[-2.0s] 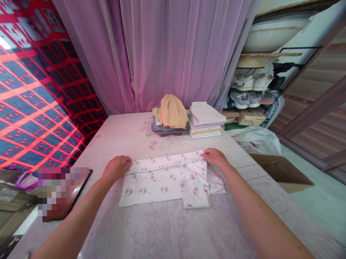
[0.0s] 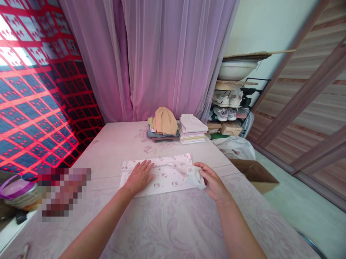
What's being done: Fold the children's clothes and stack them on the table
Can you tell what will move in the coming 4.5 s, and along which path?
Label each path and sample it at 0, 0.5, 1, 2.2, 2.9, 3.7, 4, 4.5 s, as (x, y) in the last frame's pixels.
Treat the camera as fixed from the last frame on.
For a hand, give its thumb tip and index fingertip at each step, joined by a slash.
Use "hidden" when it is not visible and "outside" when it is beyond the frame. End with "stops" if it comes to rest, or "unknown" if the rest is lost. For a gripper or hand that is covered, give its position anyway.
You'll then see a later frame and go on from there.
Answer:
left hand: (153, 174)/(154, 164) (158, 178)/(157, 167) (143, 169)/(142, 161) (139, 171)/(140, 163) (140, 171)/(141, 163) (121, 168)/(124, 165) (123, 172)/(126, 168) (122, 172)/(125, 173)
right hand: (198, 170)/(194, 165) (189, 194)/(184, 194) (194, 154)/(193, 154) (173, 165)/(173, 157) (174, 171)/(173, 173) (175, 166)/(175, 160) stops

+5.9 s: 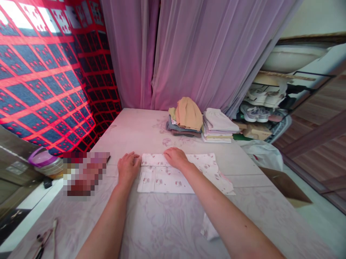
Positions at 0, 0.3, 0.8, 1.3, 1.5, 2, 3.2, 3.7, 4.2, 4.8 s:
left hand: (140, 158)/(139, 157) (143, 161)/(141, 158) (141, 161)/(145, 158) (143, 159)/(146, 157) (143, 159)/(144, 154) (147, 153)/(148, 152) (145, 153)/(147, 153) (141, 155)/(145, 153) (143, 158)/(146, 155) (145, 161)/(149, 157)
right hand: (165, 154)/(164, 158) (148, 156)/(150, 156) (153, 154)/(148, 152) (151, 160)/(150, 162) (157, 150)/(157, 152) (154, 141)/(153, 143) (153, 153)/(149, 152) (149, 163)/(145, 164) (149, 165)/(145, 166) (214, 155)/(218, 158)

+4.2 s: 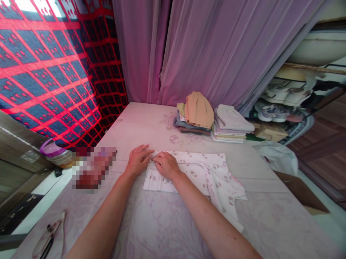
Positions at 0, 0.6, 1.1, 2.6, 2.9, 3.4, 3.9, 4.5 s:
left hand: (149, 155)/(153, 151) (152, 157)/(156, 154) (151, 158)/(154, 153) (150, 156)/(153, 151) (157, 158)/(161, 151) (162, 165)/(163, 156) (159, 162)/(163, 156) (158, 148)/(160, 147)
right hand: (156, 162)/(151, 162) (224, 156)/(228, 159) (223, 157)/(225, 158) (159, 161)/(153, 160) (163, 163)/(162, 153) (175, 160)/(173, 156) (174, 155)/(172, 156) (163, 168)/(161, 163)

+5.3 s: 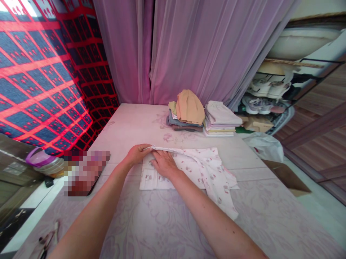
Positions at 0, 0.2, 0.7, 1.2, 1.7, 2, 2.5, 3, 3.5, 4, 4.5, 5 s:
left hand: (153, 149)/(155, 148) (151, 155)/(155, 154) (148, 160)/(155, 159) (162, 155)/(162, 151) (163, 164)/(163, 153) (162, 165)/(163, 154) (179, 164)/(173, 153) (166, 166)/(161, 155) (141, 152)/(143, 149) (148, 149)/(147, 149) (145, 151)/(142, 149) (169, 165)/(166, 154)
right hand: (151, 160)/(150, 151) (161, 165)/(161, 156) (183, 159)/(179, 159) (172, 156)/(169, 150) (205, 155)/(202, 149) (205, 157)/(204, 150) unknown

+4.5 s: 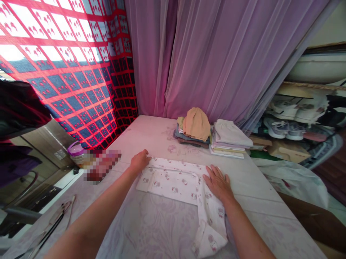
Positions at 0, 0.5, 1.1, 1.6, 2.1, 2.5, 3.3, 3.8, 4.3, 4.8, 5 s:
left hand: (150, 156)/(148, 154) (168, 173)/(168, 163) (166, 172)/(163, 160) (175, 167)/(174, 159) (191, 180)/(192, 168) (200, 191)/(201, 178) (206, 184)/(200, 184) (168, 150)/(167, 151) (160, 153)/(159, 152) (158, 154)/(156, 153) (157, 154)/(156, 154)
right hand: (206, 175)/(207, 167) (206, 175)/(207, 168) (206, 175)/(207, 167) (206, 174)/(207, 167) (206, 174)/(207, 166) (206, 174)/(206, 166) (223, 169)/(217, 166) (214, 174)/(209, 170) (211, 167)/(209, 163) (210, 164)/(210, 161) (211, 164)/(209, 163)

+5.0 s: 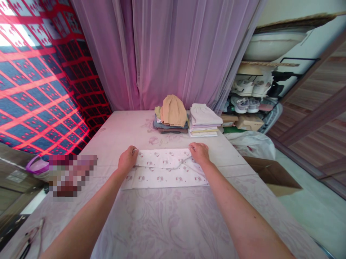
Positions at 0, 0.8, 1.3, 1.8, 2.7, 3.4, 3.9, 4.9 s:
left hand: (137, 150)/(136, 150) (153, 160)/(151, 152) (153, 161)/(152, 151) (147, 159)/(146, 151) (124, 155)/(127, 151) (117, 153)/(119, 151) (119, 153)/(121, 152) (143, 167)/(147, 165)
right hand: (190, 147)/(188, 147) (171, 157)/(171, 150) (178, 156)/(178, 149) (176, 160)/(177, 153) (186, 155)/(188, 150) (194, 158)/(192, 160) (193, 152)/(193, 153) (178, 164)/(177, 156)

